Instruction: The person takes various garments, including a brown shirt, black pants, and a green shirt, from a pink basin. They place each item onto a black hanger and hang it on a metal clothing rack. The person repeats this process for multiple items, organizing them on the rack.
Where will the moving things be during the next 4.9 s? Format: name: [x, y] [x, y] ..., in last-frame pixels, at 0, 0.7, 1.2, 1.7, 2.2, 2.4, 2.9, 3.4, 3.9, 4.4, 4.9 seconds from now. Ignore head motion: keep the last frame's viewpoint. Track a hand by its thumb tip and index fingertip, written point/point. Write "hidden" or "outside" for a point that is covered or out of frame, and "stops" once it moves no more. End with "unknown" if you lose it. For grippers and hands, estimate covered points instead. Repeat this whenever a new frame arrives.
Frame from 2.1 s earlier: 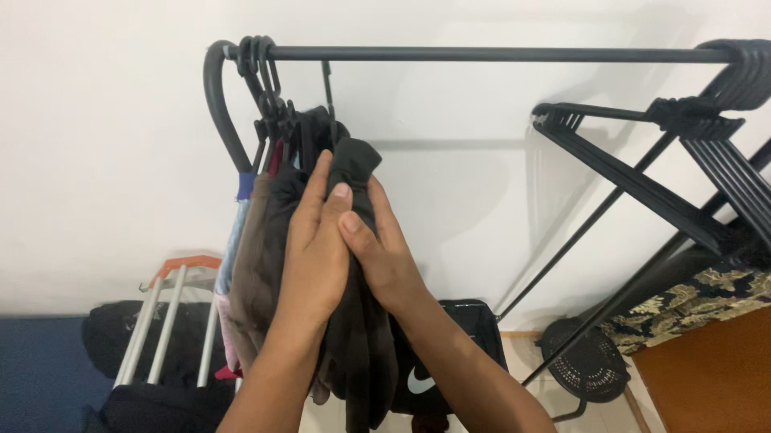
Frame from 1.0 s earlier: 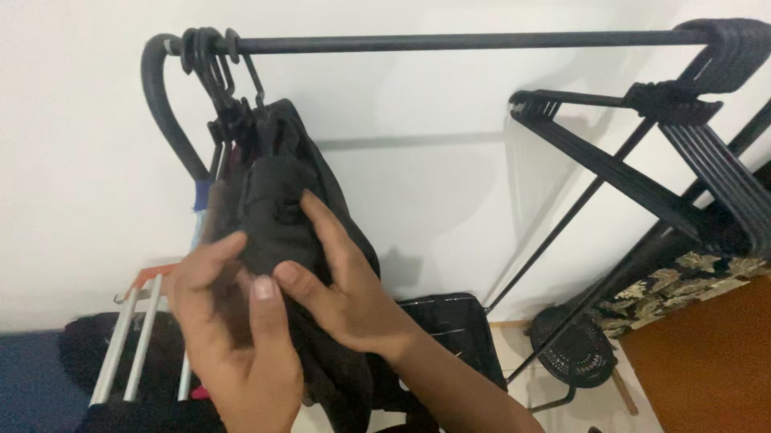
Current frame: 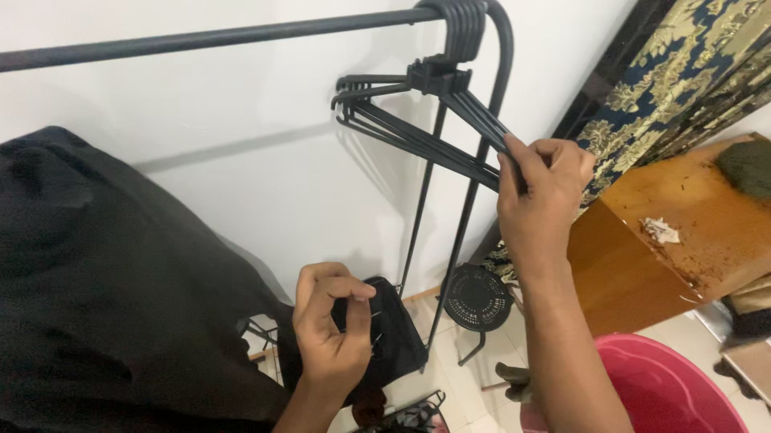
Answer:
black plastic hanger: [428, 87] [440, 108] [447, 356] [459, 364] [455, 357] [494, 365] [489, 357] [477, 340] [426, 380] [486, 418] [380, 374]
olive green shirt: [516, 382] [516, 382] [516, 382] [570, 423] outside outside outside [575, 419] outside outside outside
left hand: [364, 287]/[368, 292] [374, 277]/[370, 273] [421, 358]/[417, 349] [453, 367]/[436, 386] [469, 353]/[462, 386] [507, 368]/[519, 399] [535, 402]/[541, 395] [465, 378]/[477, 387] [468, 381]/[457, 401] [532, 421]/[528, 409] [436, 364]/[440, 373]
right hand: [503, 158]/[508, 143] [511, 193]/[518, 178] [532, 409]/[551, 391] outside outside outside outside outside/[592, 427] outside outside outside

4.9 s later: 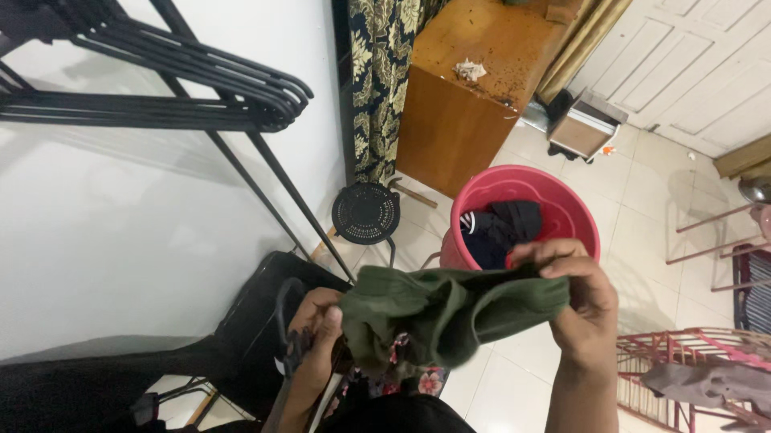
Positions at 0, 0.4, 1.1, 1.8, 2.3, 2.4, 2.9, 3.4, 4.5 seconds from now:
black plastic hanger: [293, 355] [305, 395] [291, 384] [450, 255] [583, 271] [583, 272] [503, 313] [464, 315] [499, 333]
olive green shirt: [440, 313] [415, 359] outside [386, 399] [390, 384] [384, 367] [415, 308] [449, 338] [499, 267]
left hand: [334, 307]/[347, 307] [351, 370]/[346, 384] [327, 343]/[360, 369] [367, 371]/[366, 354] [376, 325]/[376, 335] [385, 307]/[382, 318] [402, 265]/[401, 247] [427, 300]/[442, 279] [540, 351]/[525, 300]
right hand: [540, 288]/[546, 274] [483, 308]/[483, 291] [387, 399]/[386, 403] [480, 345]/[466, 374] [562, 346]/[531, 334] [578, 355]/[549, 333] [564, 375]/[541, 376] [491, 365]/[481, 397] [490, 383]/[476, 363]

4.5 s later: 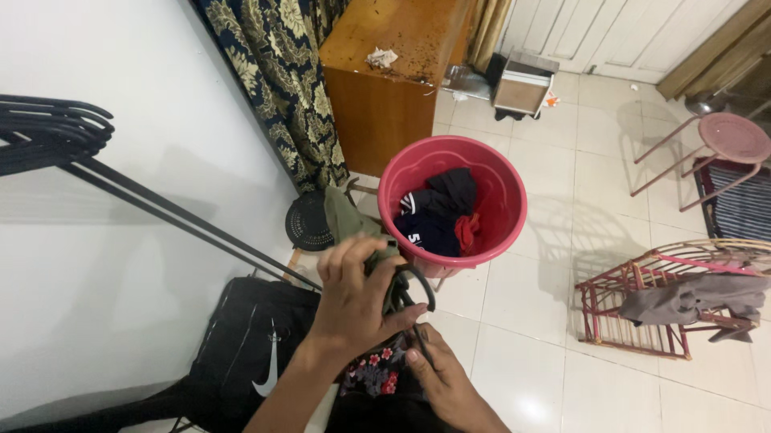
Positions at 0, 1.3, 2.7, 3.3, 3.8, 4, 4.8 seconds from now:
black plastic hanger: [400, 301] [349, 287] [348, 312] [398, 310] [406, 323] [395, 306] [135, 338]
olive green shirt: [355, 235] [379, 333] [373, 351] [380, 335] [414, 349] [406, 339] [194, 351]
left hand: [424, 308]/[395, 261] [379, 288]/[339, 286] [375, 296]/[336, 294] [304, 303]/[305, 287] [368, 357]/[364, 374] [355, 349]/[363, 365] [209, 413]/[223, 390]
right hand: [410, 352]/[400, 336] [446, 393]/[424, 378] [409, 348]/[419, 322] [464, 331]/[471, 329] [465, 320]/[472, 297] [444, 301]/[459, 256] [230, 394]/[212, 323]

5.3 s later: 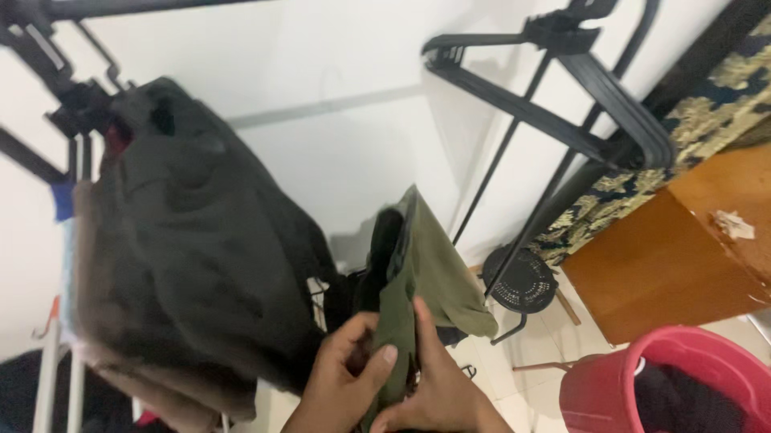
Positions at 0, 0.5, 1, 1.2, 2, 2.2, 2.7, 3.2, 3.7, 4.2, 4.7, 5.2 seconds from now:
black plastic hanger: [400, 247] [317, 207] [253, 153] [236, 148] [133, 68] [120, 74] [132, 83] [143, 105] [143, 105] [143, 105] hidden hidden
olive green shirt: [416, 289] [325, 283] [291, 252] [288, 249] [247, 214] [233, 221] [234, 230] [263, 233] stops
black plastic hanger: hidden hidden hidden hidden hidden hidden hidden hidden [546, 67] [552, 65] [531, 207] [542, 362]
left hand: [393, 350]/[397, 334] [348, 324]/[349, 304] [314, 283]/[306, 246] [301, 269]/[295, 235] [203, 171]/[225, 152] [177, 179]/[199, 155] [186, 270]/[215, 242] [404, 321]/[393, 342] [502, 260]/[499, 256] [492, 268]/[491, 265] [439, 256]/[436, 252] [494, 352]/[496, 352]
right hand: [377, 424]/[414, 291] [331, 425]/[348, 258] [323, 384]/[309, 216] [332, 331]/[299, 203] [225, 226]/[203, 132] [200, 222]/[168, 145] [200, 219]/[192, 154] [428, 181]/[426, 173] [596, 148]/[614, 127] [633, 148]/[645, 133] [652, 247]/[666, 242] [626, 408]/[662, 403]

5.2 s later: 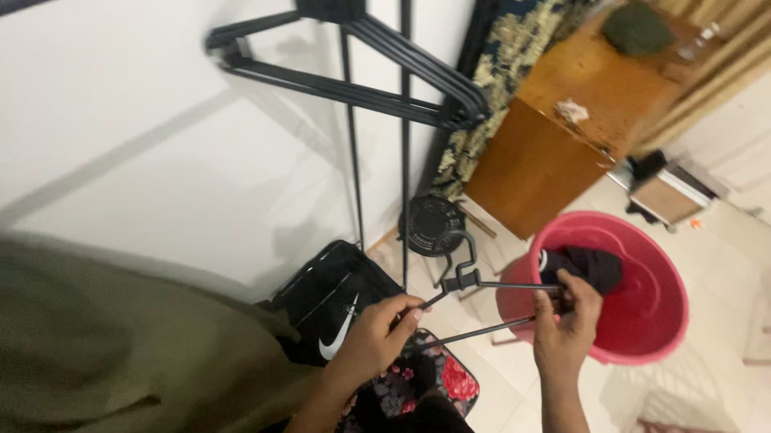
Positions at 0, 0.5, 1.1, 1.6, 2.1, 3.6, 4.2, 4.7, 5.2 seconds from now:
black plastic hanger: [464, 295] [516, 332] [592, 293] [545, 309] [528, 291] [438, 332] [534, 303] [605, 317] [525, 256]
dark gray garment with white stripes: [590, 267] [590, 267] [590, 267] [580, 267] [597, 273] [546, 320] [532, 343] [529, 362] [533, 359]
left hand: [420, 312]/[424, 309] [481, 360]/[481, 361] [557, 321]/[558, 324] [519, 338]/[518, 335] [513, 316]/[514, 320] [492, 349]/[487, 317] [496, 301]/[490, 284] [582, 314]/[570, 301] [508, 263]/[496, 256]
right hand: [540, 294]/[561, 276] [530, 344]/[522, 335] [611, 313]/[608, 309] [582, 280]/[596, 279] [614, 299]/[615, 293] [623, 333]/[592, 305] [618, 344]/[620, 338] [574, 363]/[530, 344] [572, 397]/[577, 392]

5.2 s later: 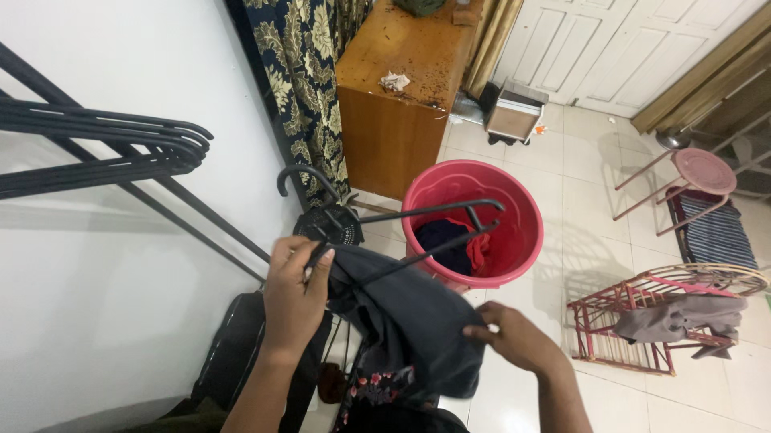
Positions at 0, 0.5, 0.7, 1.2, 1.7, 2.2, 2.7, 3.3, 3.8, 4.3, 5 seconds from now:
black plastic hanger: [349, 235] [311, 219] [317, 216] [361, 219] [325, 200] [359, 167] [340, 269] [356, 292] [349, 294] [427, 353] [450, 332]
dark gray garment with white stripes: [410, 319] [425, 295] [436, 306] [404, 319] [407, 277] [415, 302] [451, 346] [450, 341] [427, 362] [411, 405] [454, 351]
left hand: [332, 249]/[328, 246] [308, 243]/[322, 241] [314, 243]/[327, 250] [385, 260]/[396, 275] [385, 240]/[388, 249] [381, 238]/[398, 239] [328, 309]/[338, 310] [377, 319]/[382, 294] [366, 327]/[375, 324] [429, 408]/[437, 352] [438, 332]/[450, 314]
right hand: [465, 332]/[473, 324] [512, 283]/[502, 289] [517, 283]/[497, 279] [439, 315]/[432, 300] [456, 296]/[453, 283] [436, 345]/[422, 339] [482, 304]/[464, 283] [458, 324]/[450, 298] [454, 375]/[454, 352] [474, 318]/[513, 249] [485, 354]/[487, 338]

